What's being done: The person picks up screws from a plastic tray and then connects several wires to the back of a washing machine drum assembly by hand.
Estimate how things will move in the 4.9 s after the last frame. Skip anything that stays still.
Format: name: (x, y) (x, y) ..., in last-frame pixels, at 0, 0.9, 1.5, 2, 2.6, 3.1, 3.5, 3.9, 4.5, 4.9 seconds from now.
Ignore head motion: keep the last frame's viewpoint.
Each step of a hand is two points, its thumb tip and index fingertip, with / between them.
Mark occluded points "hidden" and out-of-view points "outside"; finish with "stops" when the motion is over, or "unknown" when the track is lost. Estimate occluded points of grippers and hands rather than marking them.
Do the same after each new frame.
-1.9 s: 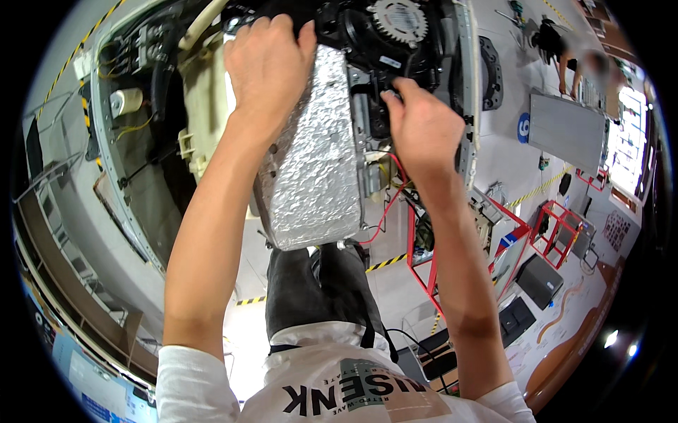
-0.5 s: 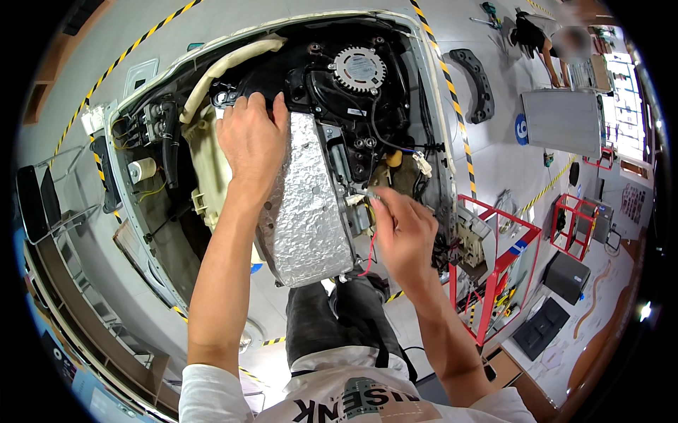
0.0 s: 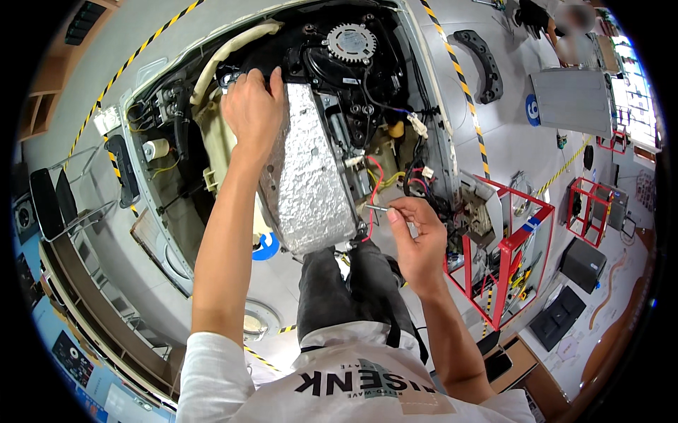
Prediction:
long metal driver bit: (377, 207) (399, 293) (391, 331) hidden hidden hidden hidden (408, 332) (405, 345) hidden
bunch of small silver screws: hidden (355, 283) (373, 307) (361, 310) (352, 308) (357, 297) (358, 295) (354, 298) (348, 303) (352, 305)
long silver bolt: hidden hidden (383, 292) (366, 297) (357, 298) hidden hidden hidden (347, 295) (352, 298)
left hand: (277, 71)/(260, 88) (294, 245)/(382, 246) (337, 272)/(402, 279) (328, 279)/(392, 285) (333, 280)/(377, 283) (368, 297)/(379, 295) (375, 296)/(384, 294) (369, 283)/(387, 288) (334, 274)/(376, 275) (339, 275)/(380, 274)
right hand: (392, 215)/(392, 206) (409, 307)/(414, 297) (381, 318)/(378, 312) (372, 316)/(368, 308) (363, 328)/(363, 321) (382, 328)/(381, 323) (388, 321)/(389, 316) (391, 317)/(396, 310) (379, 326)/(387, 319) (362, 325)/(364, 322)

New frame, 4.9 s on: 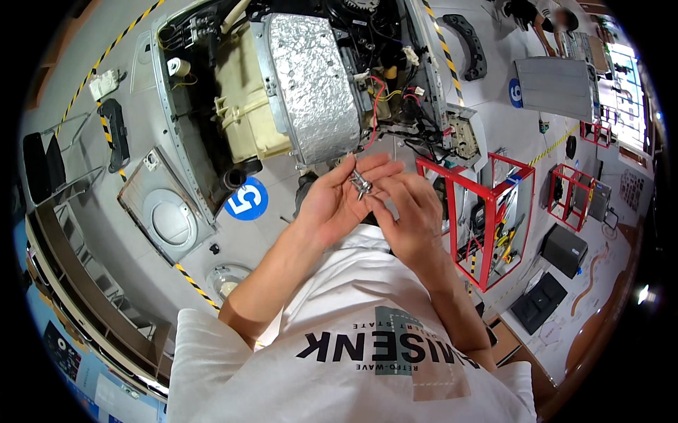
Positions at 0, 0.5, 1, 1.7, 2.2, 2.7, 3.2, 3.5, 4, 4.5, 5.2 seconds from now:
bunch of small silver screws: (361, 187) (362, 185) (337, 194) (343, 194) (342, 189) (342, 186) (345, 186) (349, 190) (345, 202) (343, 204) (339, 200)
long silver bolt: (361, 180) (393, 159) (389, 30) (372, 44) (371, 47) (372, 48) hidden hidden hidden hidden hidden
left hand: (350, 155)/(386, 155) (352, 155)/(379, 167) (338, 176)/(335, 196) (343, 177)/(345, 193) (344, 172)/(344, 187) (345, 172)/(343, 187) (347, 171)/(345, 186) (349, 174)/(350, 193) (344, 186)/(346, 203) (343, 186)/(343, 203) (339, 183)/(339, 201)
right hand: (375, 197)/(379, 182) (405, 165)/(409, 155) (399, 29)/(399, 26) (382, 44)/(381, 41) (378, 49)/(378, 44) (377, 49)/(376, 44) (379, 52)/(380, 51) stops

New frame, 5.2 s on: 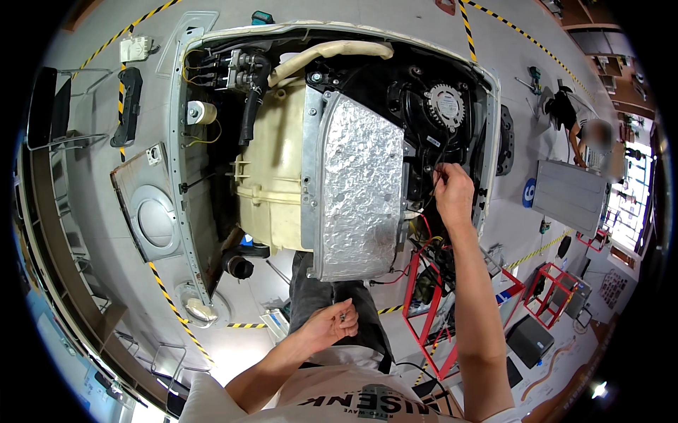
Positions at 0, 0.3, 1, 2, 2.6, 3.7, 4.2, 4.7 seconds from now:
bunch of small silver screws: (342, 316) (342, 316) (340, 318) (347, 318) (385, 345) (372, 368) (298, 393) hidden
left hand: (346, 299)/(342, 318) (348, 299)/(343, 317) (345, 302)/(341, 320) (348, 299)/(355, 318) (403, 345)/(404, 343) (365, 350)/(379, 365) (286, 384)/(298, 393) (289, 380)/(299, 389)
right hand: (439, 174)/(439, 168) (440, 172)/(440, 168) (440, 170)/(441, 166) (485, 243)/(484, 236) (418, 351)/(420, 344) (411, 383)/(414, 379) unknown

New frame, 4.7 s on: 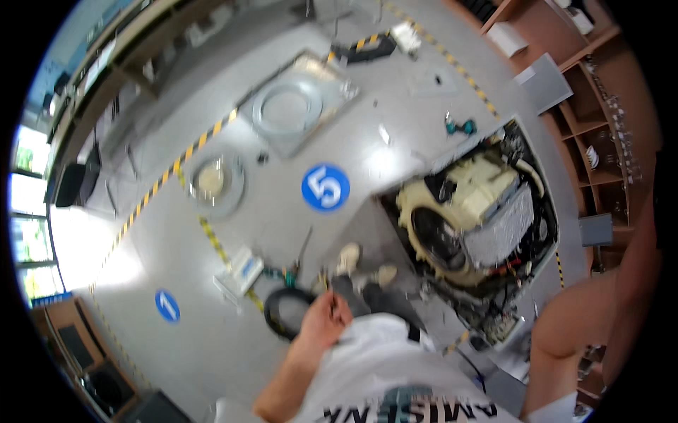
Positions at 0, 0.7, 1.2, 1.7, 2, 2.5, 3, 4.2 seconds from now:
left hand: (330, 290)/(336, 304) (360, 266)/(359, 280) (411, 231)/(406, 240) (479, 280)/(466, 286) (496, 314)/(489, 322) (513, 340)/(509, 351) (502, 339)/(493, 351) (461, 307)/(456, 327)

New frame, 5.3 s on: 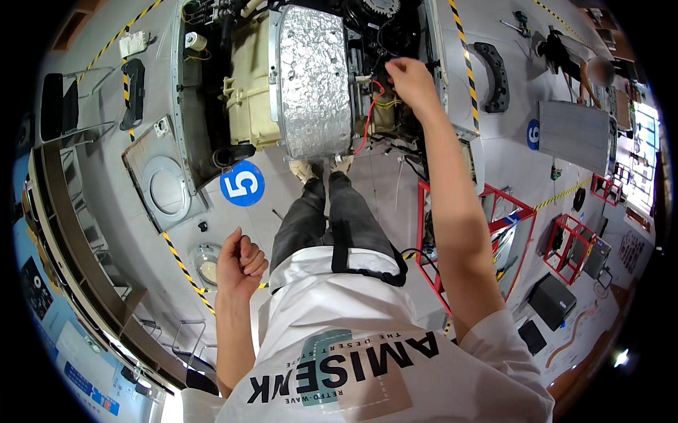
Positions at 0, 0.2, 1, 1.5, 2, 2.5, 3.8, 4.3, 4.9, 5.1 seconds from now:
red wire with white connector: (369, 116) (369, 116) (369, 116) (369, 116) (368, 118) (365, 123) (387, 128) (392, 125) (387, 125) (378, 124)
left hand: (237, 228)/(239, 256) (235, 237)/(239, 264) (255, 224)/(256, 253) (254, 228)/(256, 257) (252, 229)/(255, 258) (262, 226)/(264, 255) (346, 169)/(355, 177) (358, 164)/(361, 169) (334, 160)/(344, 164) (319, 155)/(335, 159)
right hand: (387, 67)/(391, 65) (377, 51)/(375, 55) (393, 154)/(387, 138) (367, 166)/(360, 154) (362, 149)/(374, 146) (358, 143)/(364, 141) (385, 143)/(386, 143) (387, 137)/(382, 139) (383, 145)/(384, 141) (381, 159)/(386, 149)

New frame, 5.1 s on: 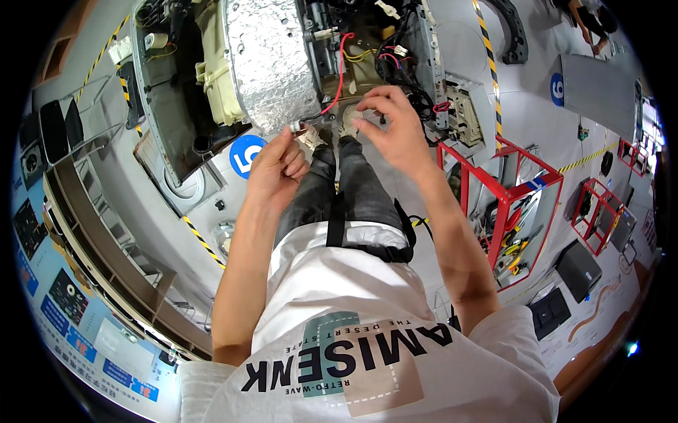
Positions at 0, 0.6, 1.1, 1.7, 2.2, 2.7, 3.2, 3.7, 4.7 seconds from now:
long metal driver bit: hidden (367, 123) (364, 121) (382, 111) hidden hidden hidden hidden (368, 90)
red wire with white connector: (341, 82) (344, 81) (364, 81) (362, 75) (324, 80) (341, 80) (354, 74) (339, 77) (332, 78)
left hand: (285, 128)/(305, 129) (287, 120)/(298, 135) (314, 115)/(323, 133) (306, 113)/(305, 136) (260, 117)/(265, 135) (281, 118)/(285, 141) (308, 116)/(305, 142) (280, 115)/(302, 126) (277, 118)/(300, 127)
right hand: (358, 123)/(364, 110) (361, 128)/(364, 112) (356, 127)/(356, 114) (357, 115)/(355, 107) (414, 57)/(406, 49) (443, 33)/(445, 28) (441, 32)/(436, 25) (407, 105)/(408, 97) (366, 86)/(366, 85)

